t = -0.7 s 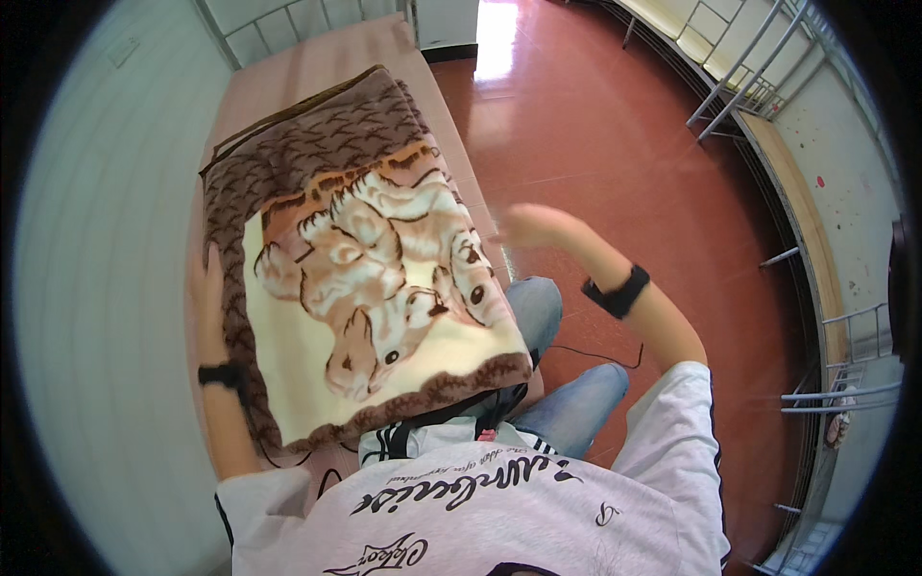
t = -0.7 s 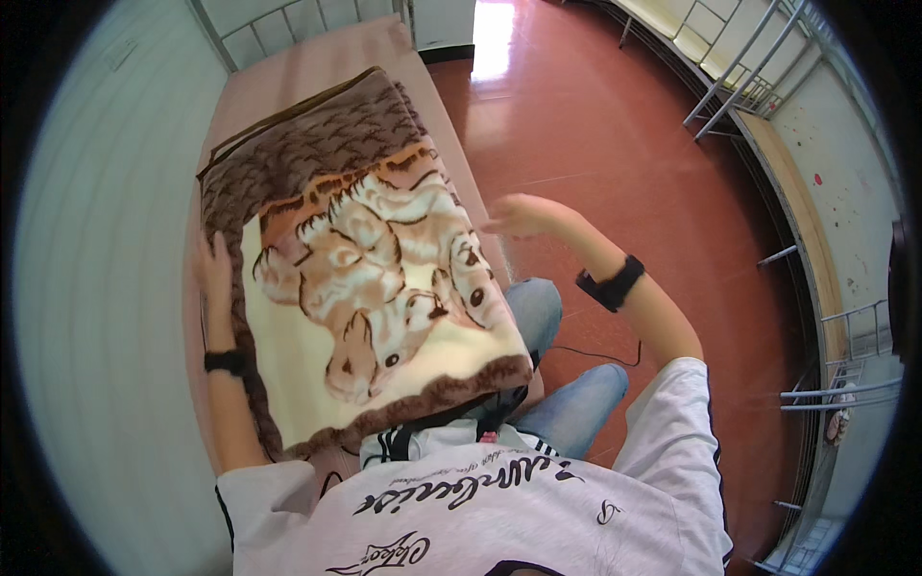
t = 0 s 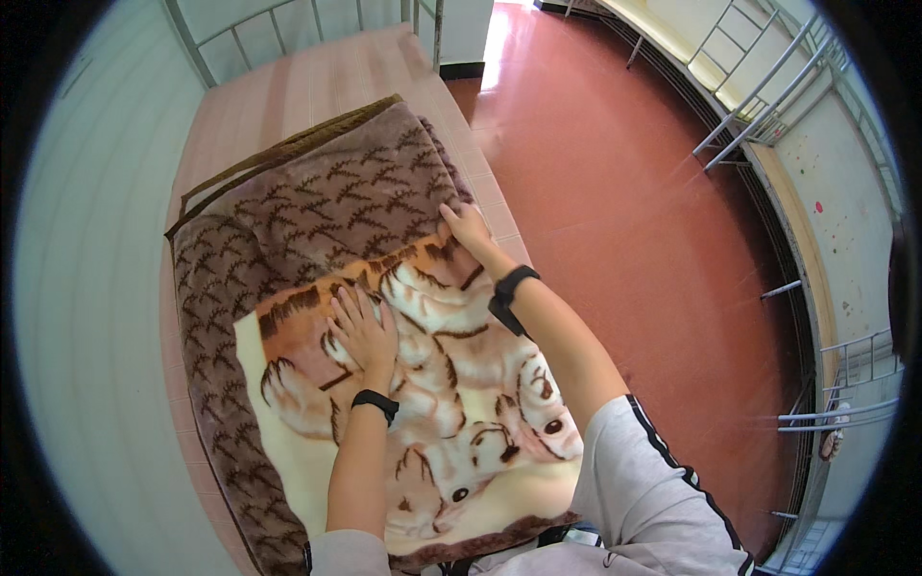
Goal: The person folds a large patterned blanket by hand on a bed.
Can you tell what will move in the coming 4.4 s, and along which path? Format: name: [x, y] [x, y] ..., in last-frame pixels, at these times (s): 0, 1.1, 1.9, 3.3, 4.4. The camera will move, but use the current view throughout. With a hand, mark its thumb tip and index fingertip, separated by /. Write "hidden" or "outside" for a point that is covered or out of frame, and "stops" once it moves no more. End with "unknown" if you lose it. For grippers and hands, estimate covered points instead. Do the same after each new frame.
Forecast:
brown and cream animal-print blanket: [375, 338] [362, 307] [357, 306] [383, 391] [356, 338]
left hand: [383, 304]/[356, 287] [359, 233]/[336, 216] [359, 234]/[338, 215] [260, 488]/[250, 487] [166, 271]/[166, 264]
right hand: [449, 206]/[453, 210] [419, 144]/[436, 132] [407, 144]/[422, 121] [515, 350]/[515, 352] [444, 276]/[433, 268]

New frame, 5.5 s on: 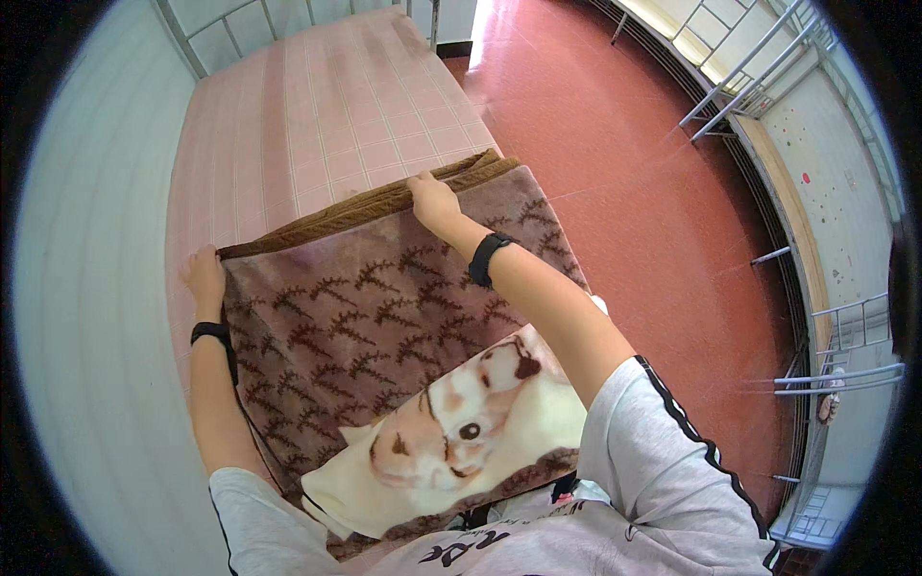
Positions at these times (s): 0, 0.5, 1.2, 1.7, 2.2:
brown and cream animal-print blanket: [403, 346] [416, 339] [424, 355] [447, 393] [451, 397]
left hand: [214, 260]/[212, 255] [239, 279]/[231, 270] [284, 409]/[259, 390] [263, 526]/[263, 519] [298, 547]/[309, 526]
right hand: [417, 201]/[412, 189] [411, 278]/[421, 232] [566, 169]/[565, 168] [581, 375]/[571, 356] [607, 394]/[596, 389]

